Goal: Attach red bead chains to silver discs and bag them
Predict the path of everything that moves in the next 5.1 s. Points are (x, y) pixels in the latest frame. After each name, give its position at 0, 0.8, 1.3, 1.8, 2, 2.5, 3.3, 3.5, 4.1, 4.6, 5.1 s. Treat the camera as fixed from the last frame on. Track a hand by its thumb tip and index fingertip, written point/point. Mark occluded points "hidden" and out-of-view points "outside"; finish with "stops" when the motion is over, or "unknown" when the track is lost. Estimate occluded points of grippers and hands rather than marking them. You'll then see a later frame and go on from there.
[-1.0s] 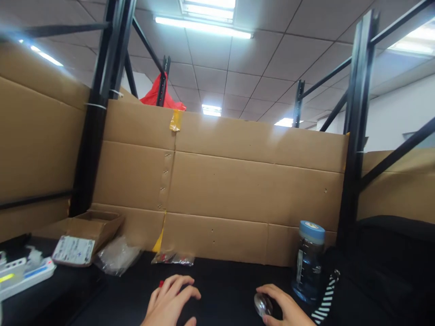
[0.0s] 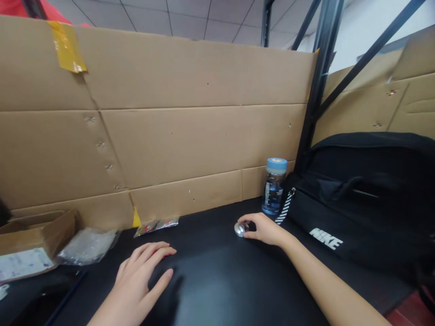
silver disc: (241, 228) (230, 228) (198, 240) (195, 249) (191, 255) (189, 260) (188, 260) (188, 260) (187, 258) (187, 258) (188, 253)
small red bead piece: hidden hidden (168, 243) (185, 256) (185, 251) (184, 259) (185, 260) hidden hidden hidden (185, 256)
left hand: (169, 268)/(174, 252) (167, 251)/(171, 254) (169, 244)/(173, 244) (185, 256)/(187, 253) (182, 254)/(186, 252) (185, 261)/(188, 259) (185, 256)/(187, 259) (186, 256)/(188, 260) (186, 255)/(188, 261) (184, 257)/(189, 258) (184, 254)/(187, 255)
right hand: (244, 235)/(238, 224) (234, 239)/(227, 225) (199, 253)/(196, 233) (195, 264)/(193, 240) (192, 273)/(188, 247) (190, 278)/(187, 250) (189, 276)/(186, 248) (189, 277)/(184, 249) (189, 275)/(185, 249) (187, 274)/(188, 246) (189, 261)/(190, 259)

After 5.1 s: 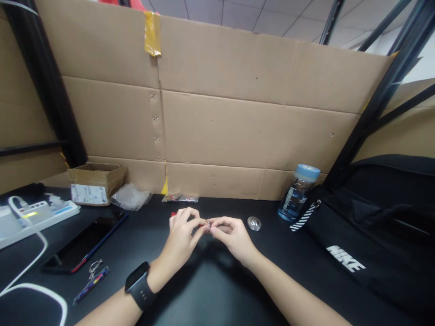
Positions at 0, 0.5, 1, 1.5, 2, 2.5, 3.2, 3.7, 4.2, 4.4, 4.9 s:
silver disc: (208, 225) (210, 225) (208, 227) (207, 227) (207, 229) (207, 230) (207, 227) (205, 233) (218, 225) (224, 222) (224, 222)
small red bead piece: (207, 226) (210, 227) hidden hidden hidden hidden (209, 228) (212, 230) (222, 223) (228, 220) (228, 220)
left hand: (205, 225)/(207, 227) (207, 227)/(209, 229) (205, 228)/(206, 230) (205, 228)/(206, 230) (205, 229)/(207, 231) (205, 231)/(204, 231) (208, 226)/(202, 218) (212, 234)/(213, 232) (196, 219)/(198, 213) (158, 208)/(156, 198) (145, 210)/(143, 203)
right hand: (211, 230)/(211, 230) (210, 228)/(213, 225) (208, 239)/(212, 225) (208, 239)/(211, 224) (207, 242)/(208, 224) (207, 244)/(208, 224) (212, 229)/(209, 227) (216, 230)/(213, 232) (226, 220)/(224, 224) (231, 216)/(231, 220) (231, 216)/(231, 220)

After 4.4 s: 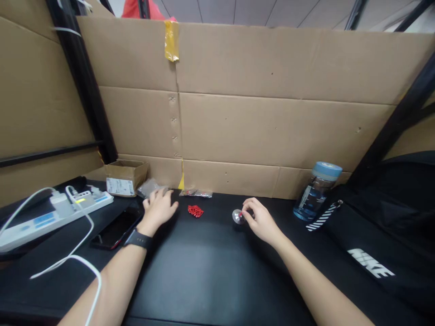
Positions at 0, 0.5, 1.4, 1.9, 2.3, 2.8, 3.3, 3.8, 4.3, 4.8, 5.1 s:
silver disc: (238, 216) (238, 217) (248, 215) (252, 214) (255, 212) (241, 224) (231, 238) (228, 241) (226, 251) stops
small red bead piece: (241, 216) (242, 215) (251, 214) (256, 213) (259, 210) (244, 221) (233, 231) (229, 233) (226, 245) stops
small clear plastic bag: hidden (152, 190) (229, 209) (232, 215) stops
left hand: (177, 201)/(175, 192) (165, 202)/(163, 196) (223, 232)/(233, 216) (232, 243)/(240, 236) (230, 241)/(237, 231) (232, 238)/(238, 224) (234, 234)/(233, 235) (230, 234)/(229, 236) (226, 246)/(227, 246) (191, 213)/(194, 205) (196, 208)/(196, 204)
right hand: (244, 211)/(244, 215) (244, 212)/(245, 216) (254, 211)/(253, 212) (259, 210)/(258, 212) (262, 207)/(260, 209) (247, 218)/(246, 222) (236, 228)/(236, 231) (250, 216)/(247, 216) (268, 226)/(263, 215) (269, 226)/(265, 215) (268, 221)/(263, 212)

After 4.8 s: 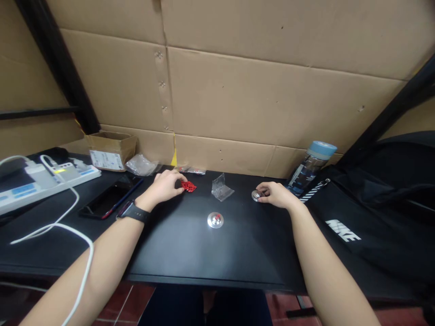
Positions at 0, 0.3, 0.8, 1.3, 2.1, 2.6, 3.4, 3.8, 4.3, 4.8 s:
silver disc: (257, 194) (257, 192) (245, 184) (226, 191) (220, 196) (219, 195) (217, 194) (217, 195) (219, 196) (231, 199)
small red bead piece: hidden hidden (190, 183) (218, 195) (217, 196) (214, 194) (220, 193) (220, 195) (226, 195) (235, 197)
left hand: (184, 187)/(187, 180) (189, 183)/(190, 179) (191, 182)/(190, 182) (216, 196)/(214, 195) (219, 196)/(218, 197) (217, 196)/(217, 197) (223, 205)/(222, 189) (223, 207)/(223, 189) (221, 207)/(222, 189) (221, 213)/(218, 213)
right hand: (259, 201)/(256, 191) (259, 197)/(255, 188) (247, 193)/(245, 182) (228, 201)/(226, 184) (222, 207)/(220, 189) (218, 206)/(220, 186) (223, 197)/(222, 195) (223, 195)/(222, 199) (231, 196)/(232, 198) (238, 197)/(239, 198)

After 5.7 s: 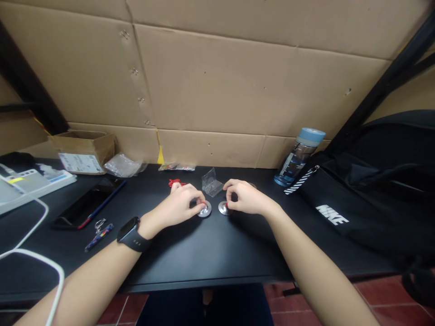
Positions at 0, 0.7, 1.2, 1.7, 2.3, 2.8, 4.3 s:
silver disc: (204, 209) (204, 211) (204, 209) (206, 200) (210, 202) stops
silver disc: (224, 207) (224, 208) (224, 207) (220, 201) (216, 201) (212, 202) (212, 204)
small red bead piece: (227, 203) (228, 204) (228, 205) (224, 199) (220, 197) (216, 200) (214, 203)
left hand: (206, 205)/(203, 207) (207, 208)/(207, 209) (206, 204)/(206, 207) (203, 197)/(201, 198) (207, 202)/(201, 203) stops
right hand: (229, 204)/(231, 205) (231, 206)/(227, 207) (231, 206)/(229, 208) (225, 198)/(226, 199) (219, 199)/(220, 199) (215, 201)/(217, 200) (215, 206)/(210, 198)

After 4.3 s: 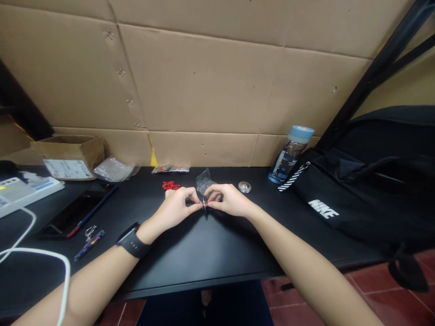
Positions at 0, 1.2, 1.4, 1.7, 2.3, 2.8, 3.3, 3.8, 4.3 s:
silver disc: (205, 206) (208, 204) (208, 204) (207, 204) (227, 178) (221, 184) (217, 195) (217, 199) (213, 198)
silver disc: (206, 205) (210, 203) (209, 203) (209, 203) (228, 178) (222, 183) (218, 194) (218, 198) (214, 197)
small red bead piece: (202, 206) (206, 204) (205, 205) (205, 205) (223, 179) hidden hidden hidden hidden
small red bead piece: (209, 204) hidden hidden hidden (233, 177) (227, 181) (222, 191) (220, 195) (217, 193)
small clear plastic bag: (204, 183) (204, 183) (204, 183) (204, 183) (204, 183) (199, 187) (199, 189) stops
left hand: (202, 205)/(197, 206) (206, 204)/(200, 205) (206, 204)/(200, 205) (206, 204)/(200, 205) (204, 204)/(209, 192) (202, 203)/(205, 196) (204, 209)/(212, 202) (204, 213)/(216, 206) (205, 215)/(216, 207)
right hand: (209, 206)/(204, 199) (210, 216)/(204, 198) (209, 216)/(206, 198) (209, 214)/(207, 199) (228, 186)/(228, 175) (222, 191)/(220, 183) (218, 201)/(216, 194) stops

